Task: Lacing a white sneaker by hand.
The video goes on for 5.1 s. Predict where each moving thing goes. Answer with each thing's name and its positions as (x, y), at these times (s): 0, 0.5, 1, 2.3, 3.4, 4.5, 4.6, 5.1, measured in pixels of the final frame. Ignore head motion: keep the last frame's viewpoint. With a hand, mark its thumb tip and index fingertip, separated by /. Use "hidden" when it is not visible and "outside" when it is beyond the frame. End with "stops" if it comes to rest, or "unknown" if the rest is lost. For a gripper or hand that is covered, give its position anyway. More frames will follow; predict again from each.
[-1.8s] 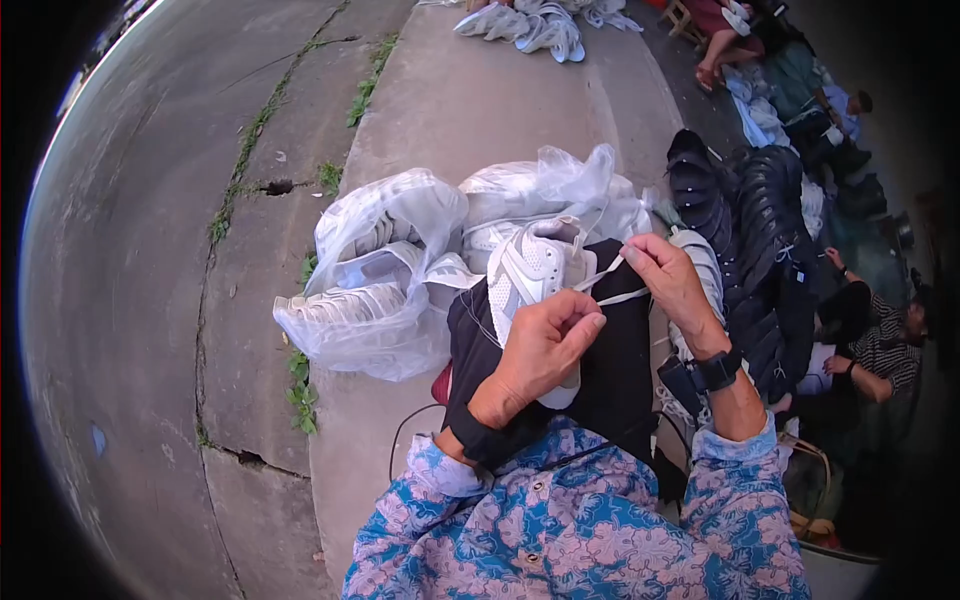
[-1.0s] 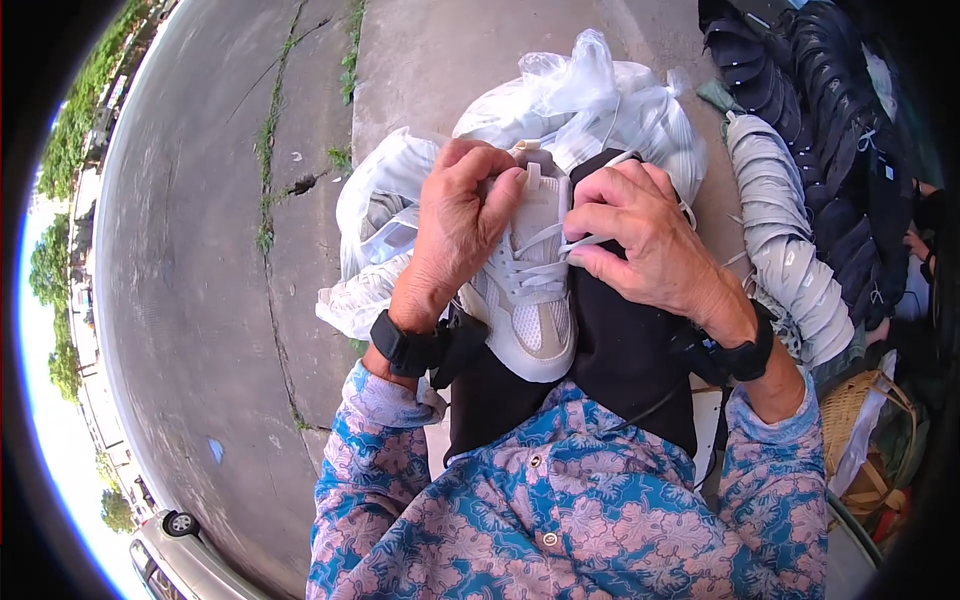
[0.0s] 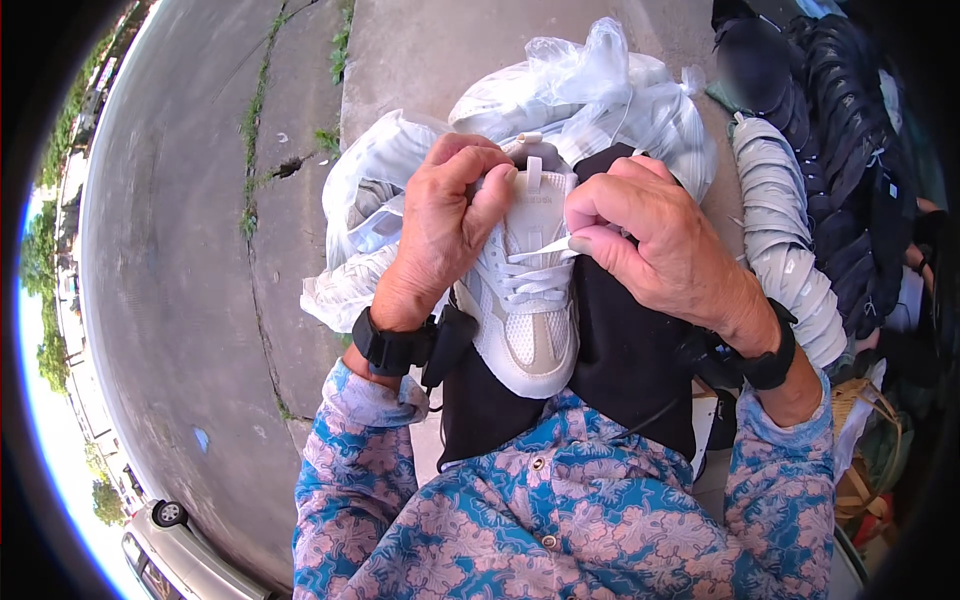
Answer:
white sneaker: (525, 274) (511, 290) (503, 266) (481, 268) (488, 270) stops
white shoelace: (543, 252) (656, 249) (595, 239) (516, 290) (475, 266) (507, 269) stops
left hand: (504, 173)/(511, 169) (599, 255)/(593, 226) (453, 179)/(490, 192) unknown
right hand: (581, 239)/(588, 230) (775, 202)/(734, 203) (779, 198)/(770, 184) (762, 220)/(753, 183) (569, 250)/(580, 246) stops

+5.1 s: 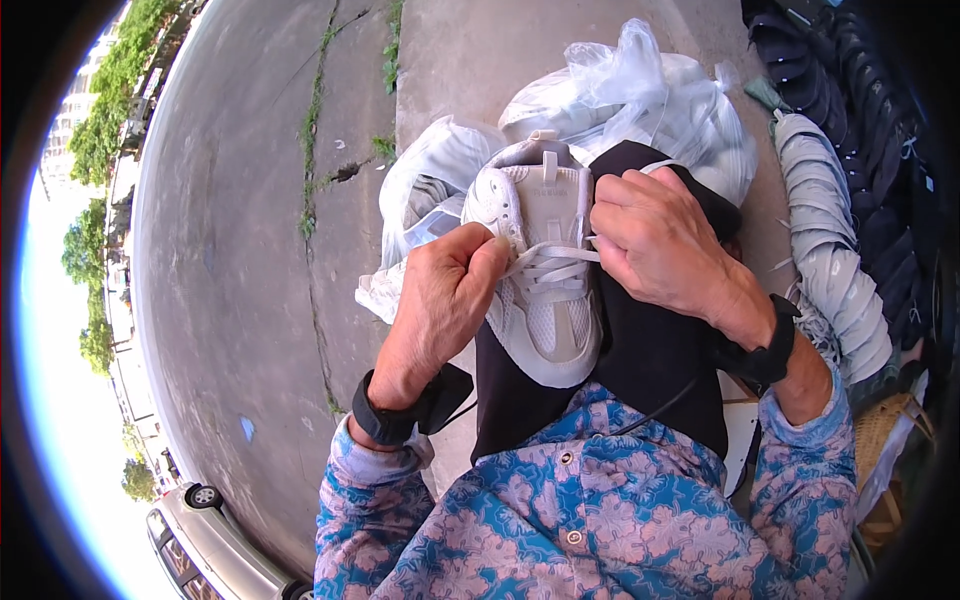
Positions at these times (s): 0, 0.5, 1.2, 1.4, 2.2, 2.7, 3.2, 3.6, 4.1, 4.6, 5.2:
white sneaker: (540, 262) (544, 263) (548, 270) (549, 267) (543, 264) (562, 267) (567, 272) (558, 276) (550, 264) stops
white shoelace: (546, 253) (547, 253) (537, 259) (535, 258) (555, 248) (556, 242) (587, 230) (568, 246) (593, 229) (599, 226) (593, 211)
left hand: (499, 242)/(499, 265) (508, 231)/(510, 265) (511, 242)/(509, 268) (510, 245)/(513, 268) (550, 167)/(544, 159) (539, 158)/(543, 147) (545, 256)/(543, 229) (541, 259)/(531, 245) (532, 276)/(527, 236) (503, 245)/(519, 228) (580, 238)/(582, 261)
right hand: (607, 236)/(611, 232) (598, 237)/(602, 234) (535, 234)/(532, 235) (542, 236)/(542, 228) (588, 196)/(583, 183) (592, 195)/(590, 184) (673, 156)/(671, 133) (583, 219)/(583, 206) (717, 179)/(721, 166) (738, 161)/(745, 155) (612, 232)/(617, 235)

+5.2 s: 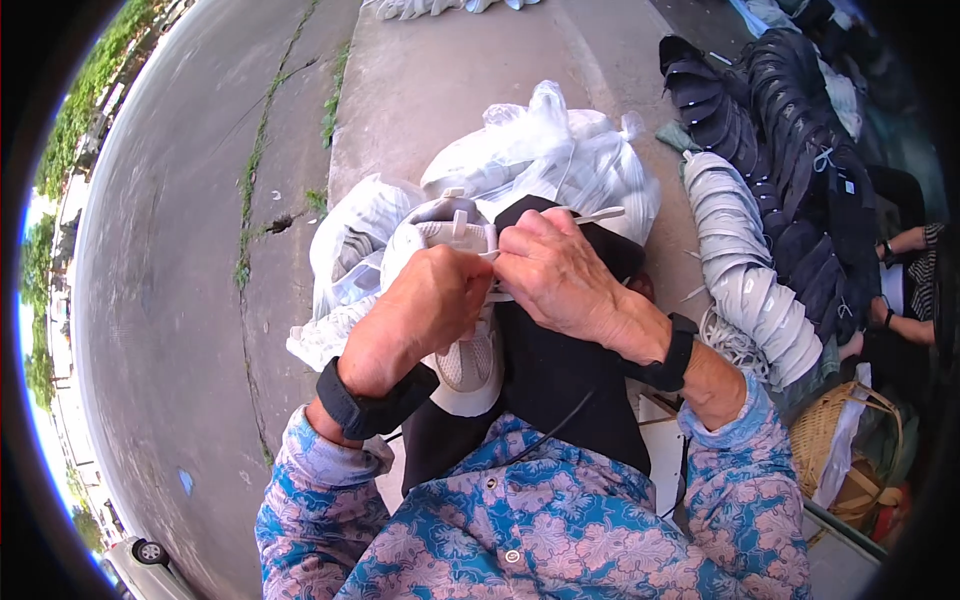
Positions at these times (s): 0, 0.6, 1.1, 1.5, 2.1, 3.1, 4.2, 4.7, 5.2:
white shoelace: (492, 258) (478, 251) (465, 269) (497, 277) (601, 247) (378, 284) (473, 289) (474, 285) (453, 254)
left hand: (480, 282)/(484, 303) (461, 281)/(458, 283) (448, 296)/(446, 289) (486, 299)/(479, 300) (541, 295)/(530, 289) (151, 325)/(160, 314) (461, 227)/(457, 211) (458, 236)/(457, 229) (441, 262)/(438, 260)
right hand: (511, 276)/(515, 277) (480, 283)/(490, 284) (464, 291)/(462, 282) (500, 206)/(496, 232) unknown

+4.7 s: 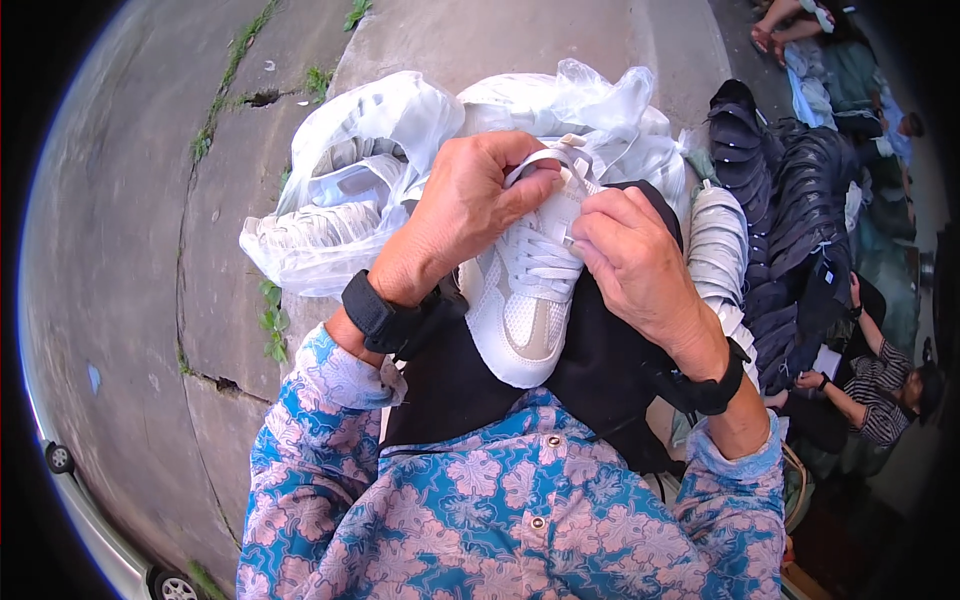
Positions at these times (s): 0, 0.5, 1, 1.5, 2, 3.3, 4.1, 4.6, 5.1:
white sneaker: (531, 267) (521, 265) (503, 261) (529, 264) (527, 265) (521, 254) (532, 267) (532, 271) (524, 271)
white shoelace: (549, 240) (533, 198) (519, 168) (537, 207) (539, 211) (445, 194) (548, 232) (569, 211) (562, 209)
left hand: (552, 181)/(545, 172) (518, 201)/(515, 197) (496, 197)/(491, 193) (531, 213)/(525, 200) (530, 232)/(531, 207) unknown
right hand: (584, 249)/(588, 239) (552, 232)/(548, 217) (526, 220)/(526, 210) (561, 226)/(567, 211) (563, 224)/(560, 210) (604, 233)/(600, 227) (586, 231)/(589, 222) (587, 226)/(586, 223) (586, 238)/(587, 224)

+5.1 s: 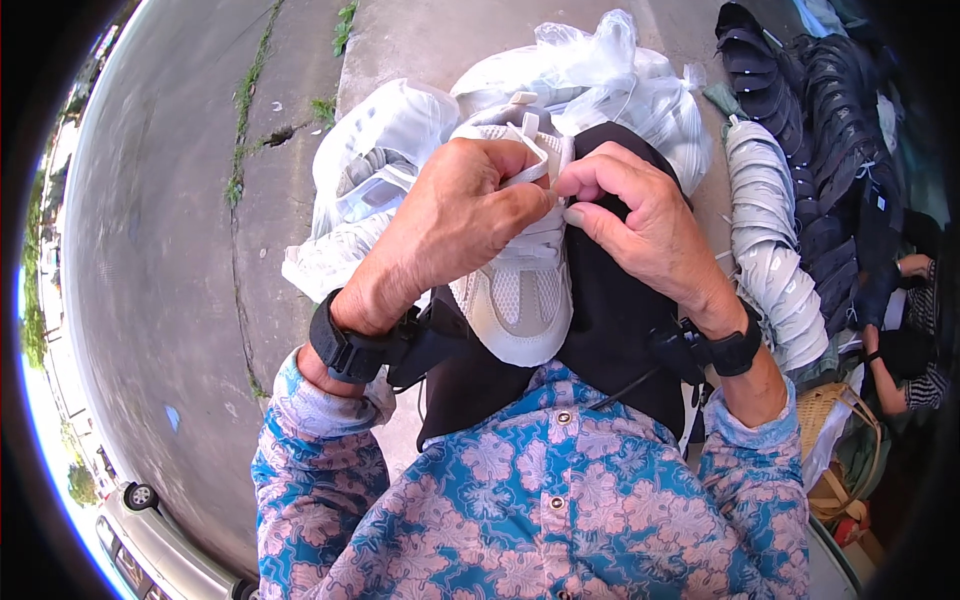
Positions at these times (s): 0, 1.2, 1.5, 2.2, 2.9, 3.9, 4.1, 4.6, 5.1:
white sneaker: (514, 252) (525, 238) (530, 236) (532, 235) (515, 229) stops
white shoelace: (540, 180) (531, 204) (528, 197) (518, 223) (475, 195) (507, 205) (511, 206) (513, 209) (519, 218)
left hand: (547, 200)/(538, 202) (511, 202)/(513, 180) (522, 188)/(508, 178) (503, 232)/(499, 228) (390, 124)/(398, 143) (482, 216)/(483, 191) (486, 225)/(490, 199) (490, 198)/(487, 185) (493, 204)/(493, 201)
right hand: (575, 204)/(572, 189) (562, 200)/(565, 196) (565, 204)/(565, 198) (541, 189)/(562, 191) stops

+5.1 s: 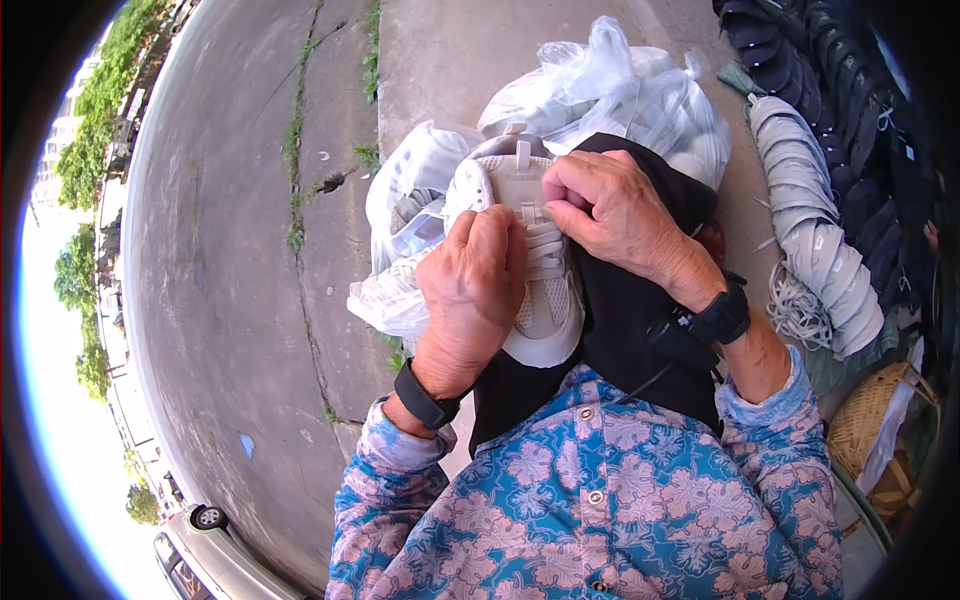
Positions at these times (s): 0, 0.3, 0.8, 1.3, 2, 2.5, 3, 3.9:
white sneaker: (525, 250) (523, 252) (526, 251) (525, 251) (518, 254) (521, 254) (518, 254) (499, 266)
white shoelace: (534, 235) (531, 233) (532, 232) (535, 237) (534, 229) (534, 226) (537, 218) (501, 235)
left hand: (509, 227)/(507, 224) (513, 223)/(505, 219) (505, 221)/(500, 215) (509, 233)/(508, 225) (522, 231)/(520, 218) (519, 226)/(516, 214) (518, 234)/(510, 211) (154, 487)/(155, 468)
right hand: (553, 205)/(566, 197) (553, 206)/(565, 200) (555, 201)/(566, 196) (554, 207)/(560, 199) (546, 211)/(554, 208) (551, 204)/(557, 207) (589, 200)/(592, 198) (885, 366)/(842, 142)

